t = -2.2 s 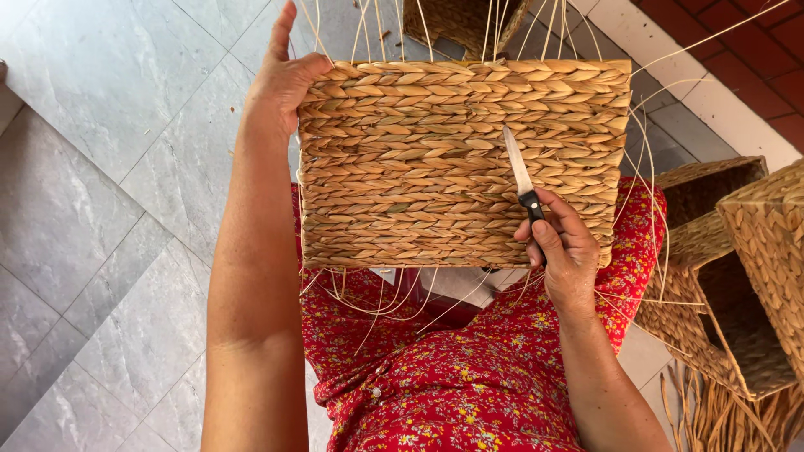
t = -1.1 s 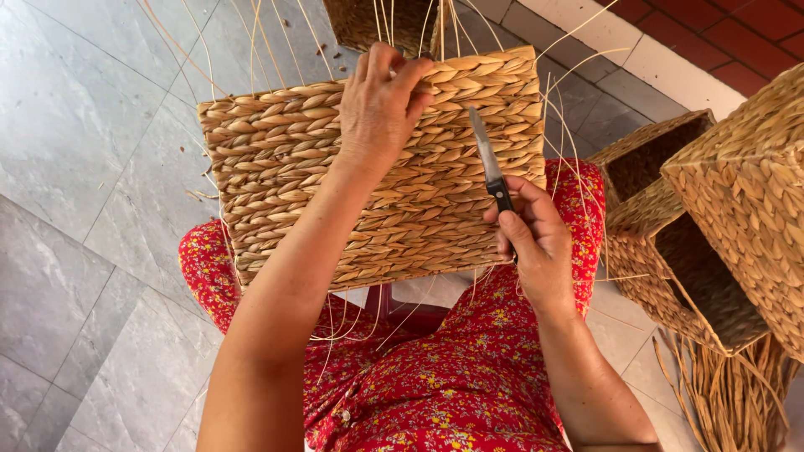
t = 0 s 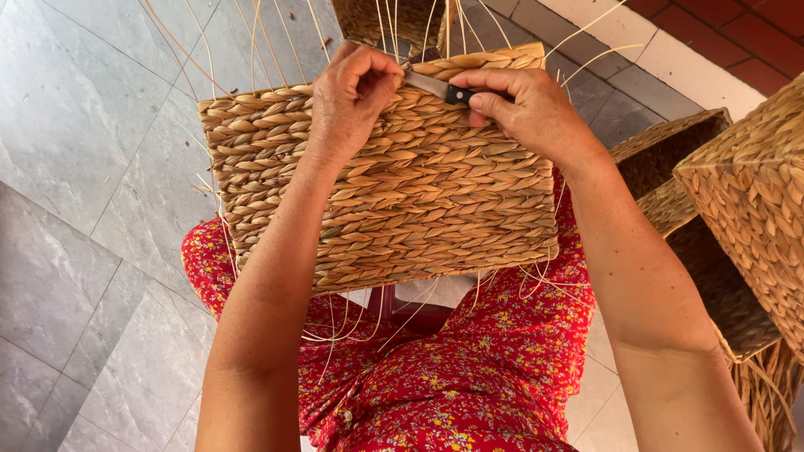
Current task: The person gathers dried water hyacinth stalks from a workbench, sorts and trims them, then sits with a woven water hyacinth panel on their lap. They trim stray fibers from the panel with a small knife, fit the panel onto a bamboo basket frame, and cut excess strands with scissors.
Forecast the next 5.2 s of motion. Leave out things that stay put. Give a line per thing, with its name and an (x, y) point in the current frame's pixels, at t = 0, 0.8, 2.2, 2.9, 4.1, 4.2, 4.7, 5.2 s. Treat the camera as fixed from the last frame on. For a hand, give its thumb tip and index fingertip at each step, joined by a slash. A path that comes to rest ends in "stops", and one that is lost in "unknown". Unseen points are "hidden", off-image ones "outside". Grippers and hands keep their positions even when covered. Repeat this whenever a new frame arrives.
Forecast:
woven water hyacinth panel with yellow basket frame: (383, 173) (399, 178) (380, 174) (377, 174) stops
small black-handled knife: (450, 93) (628, 140) (549, 179) (555, 170) (564, 204) (573, 205) (585, 240) (556, 272)
left hand: (398, 78)/(394, 75) (247, 98)/(255, 61) (490, 134)/(492, 129) (491, 135)/(490, 132) (478, 154)/(470, 152) (476, 154)/(469, 153) (504, 217)/(507, 213) (506, 236)/(496, 231)
right hand: (476, 104)/(458, 82) (632, 162)/(634, 139) (566, 210)/(561, 187) (574, 197)/(565, 177) (575, 230)/(584, 200) (579, 232)/(590, 203) (594, 263)/(602, 240) (581, 289)/(575, 268)

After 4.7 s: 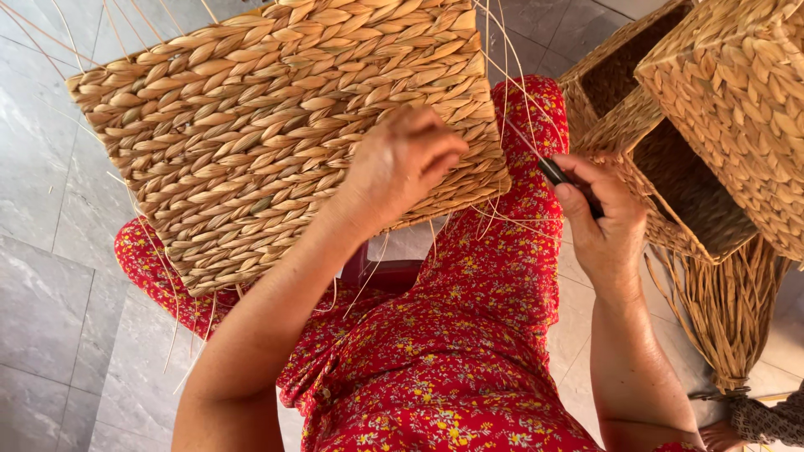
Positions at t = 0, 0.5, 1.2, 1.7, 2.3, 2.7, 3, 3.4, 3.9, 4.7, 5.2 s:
woven water hyacinth panel with yellow basket frame: (301, 132) (302, 134) (305, 131) (305, 128) (309, 130) (316, 125) (326, 120) stops
small black-handled knife: (544, 163) (522, 203) (489, 194) (560, 214) (542, 175) (521, 167) (505, 168) (498, 166) (436, 152) (303, 77) (322, 98)
left hand: (456, 153)/(457, 148) (461, 174)/(450, 171) (456, 167)/(444, 161) (473, 250)/(482, 223) (444, 228)/(431, 161) (388, 177)/(338, 108) (330, 107)/(275, 47) (254, 71)/(253, 49) (252, 58)/(245, 55) (241, 51)/(232, 51) (237, 44)/(229, 45)
right hand: (556, 186)/(561, 159) (549, 216)/(541, 196) (518, 201)/(500, 187) (587, 219)/(569, 205) (570, 191)/(557, 170) (549, 182)/(535, 161) (531, 183)/(517, 160) (526, 182)/(513, 159) (466, 168)/(453, 137) (332, 80)/(312, 65) (355, 99)/(337, 88)

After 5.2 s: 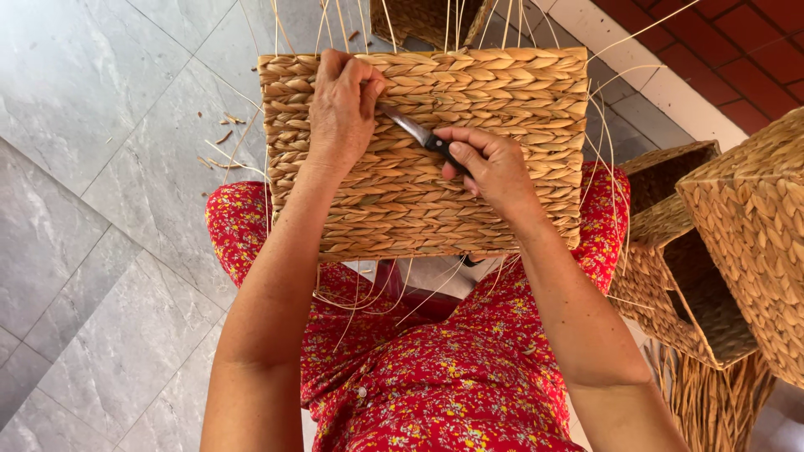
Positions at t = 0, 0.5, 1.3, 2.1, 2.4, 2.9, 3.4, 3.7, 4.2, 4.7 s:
woven water hyacinth panel with yellow basket frame: (423, 156) (424, 154) (426, 153) (433, 149) (433, 149) (435, 151) (429, 155) (421, 159) (361, 160) (243, 55)
small black-handled knife: (427, 138) (416, 120) (544, 172) (545, 176) (540, 178) (435, 186) (503, 196) (525, 207) (594, 262) (719, 277)
left hand: (377, 79)/(371, 77) (371, 78)/(365, 80) (384, 183)/(347, 127) (288, 128)/(308, 131) (289, 124)/(289, 120) (338, 138)/(331, 137) (258, 123)/(253, 124) (278, 126)/(296, 133) (188, 178)/(209, 170) (213, 196)/(172, 165)
right hand: (455, 146)/(441, 134) (441, 128)/(426, 115) (564, 190)/(555, 169) (563, 192)/(555, 174) (552, 195)/(547, 173) (458, 196)/(449, 176) (526, 212)/(514, 193) (548, 227)/(536, 207) (624, 287)/(609, 265) (705, 309)/(719, 289)

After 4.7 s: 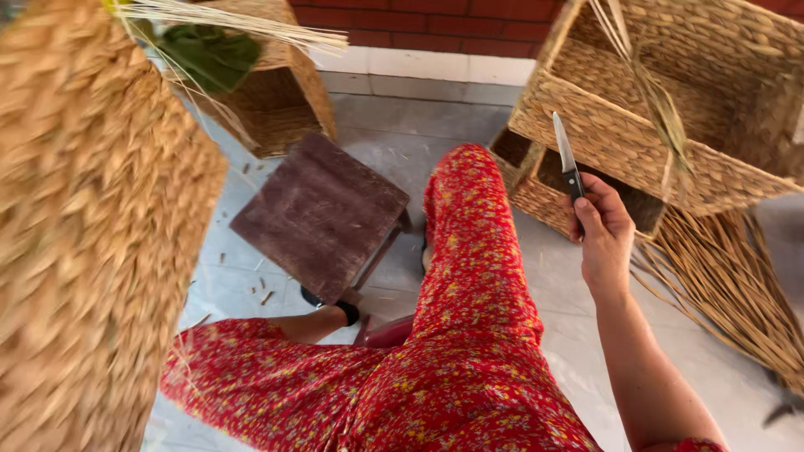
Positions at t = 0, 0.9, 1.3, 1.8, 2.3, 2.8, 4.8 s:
woven water hyacinth panel with yellow basket frame: (82, 239) (308, 279) (300, 284) (227, 281) (154, 264) (258, 263) (285, 270)
small black-handled knife: (570, 173) (557, 173) (514, 176) (591, 110) (664, 178) (609, 130) (551, 69)
left hand: (111, 350)/(67, 346) (311, 432)/(323, 412) (211, 355)/(200, 332) (170, 361)/(152, 339) outside outside outside
right hand: (579, 202)/(579, 182) (566, 203)/(564, 184) (513, 212)/(512, 185) (574, 151)/(578, 133) (680, 189)/(624, 152) (607, 181)/(584, 180) unknown

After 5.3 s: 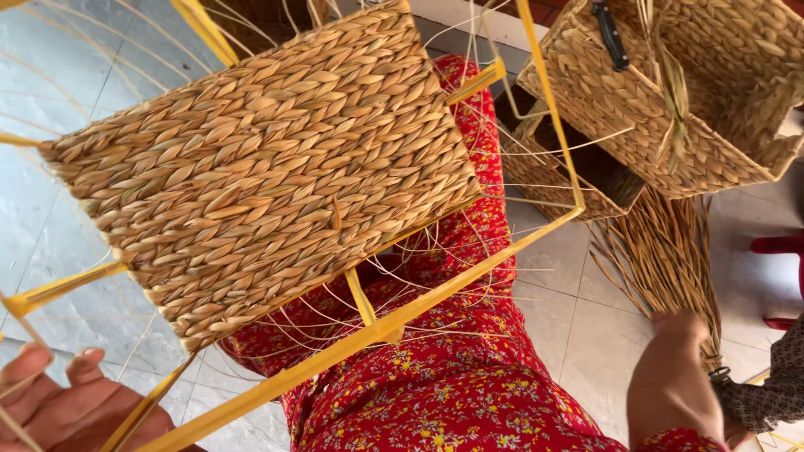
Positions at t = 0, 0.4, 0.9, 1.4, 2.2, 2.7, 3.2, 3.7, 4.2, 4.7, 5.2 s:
woven water hyacinth panel with yellow basket frame: (270, 176) (282, 171) (283, 168) (286, 169) (286, 171) (278, 167) (231, 192) (231, 192) (231, 192) (231, 192) (253, 172)
metal scissors: (673, 388) (673, 388) hidden hidden hidden hidden hidden (323, 175) (457, 255) (719, 230) (527, 254)
left hand: (4, 435)/outside outside/(11, 396) (51, 448)/(25, 400) (35, 447)/(30, 385) (30, 439)/(40, 374) (57, 413)/(59, 350) (13, 389)/outside (337, 222)/(331, 131) (382, 366)/(398, 302) (323, 436)/(344, 396) (362, 220)/(342, 200)
right hand: (685, 296)/(688, 304) (742, 287)/(737, 295) (716, 283)/(710, 282) (737, 267)/(752, 292) (763, 286)/outside unknown

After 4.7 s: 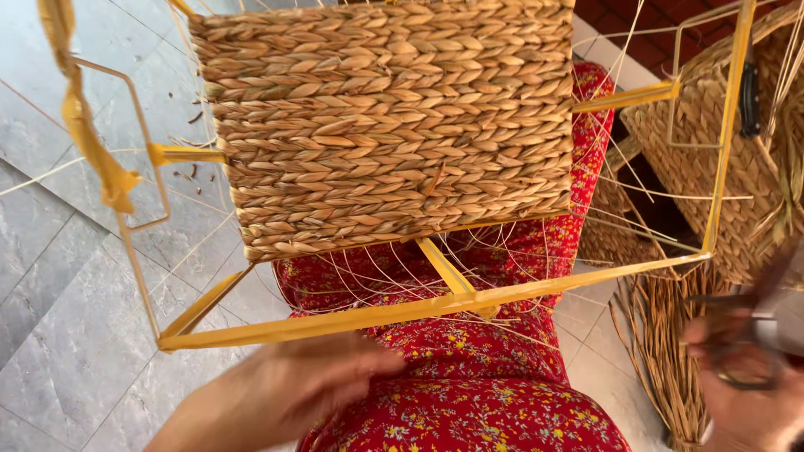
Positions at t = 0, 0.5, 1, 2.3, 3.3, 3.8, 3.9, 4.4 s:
metal scissors: (760, 326) (560, 281) (494, 257) (488, 253) (516, 234) (514, 251) (506, 255) (484, 239)
left hand: (354, 387)/(381, 357) (440, 199)/(428, 174) (435, 206)/(422, 198) (401, 240)/(395, 227) (417, 244)/(406, 236) (435, 214)/(428, 210) (432, 213)/(427, 208) (420, 204)/(416, 198)
right hand: (764, 347)/(719, 327) (574, 321)/(575, 271) (520, 298)/(513, 240) (512, 290)/(497, 234) (536, 268)/(531, 215) (544, 285)/(524, 232) (542, 290)/(517, 236) (515, 269)/(493, 222)

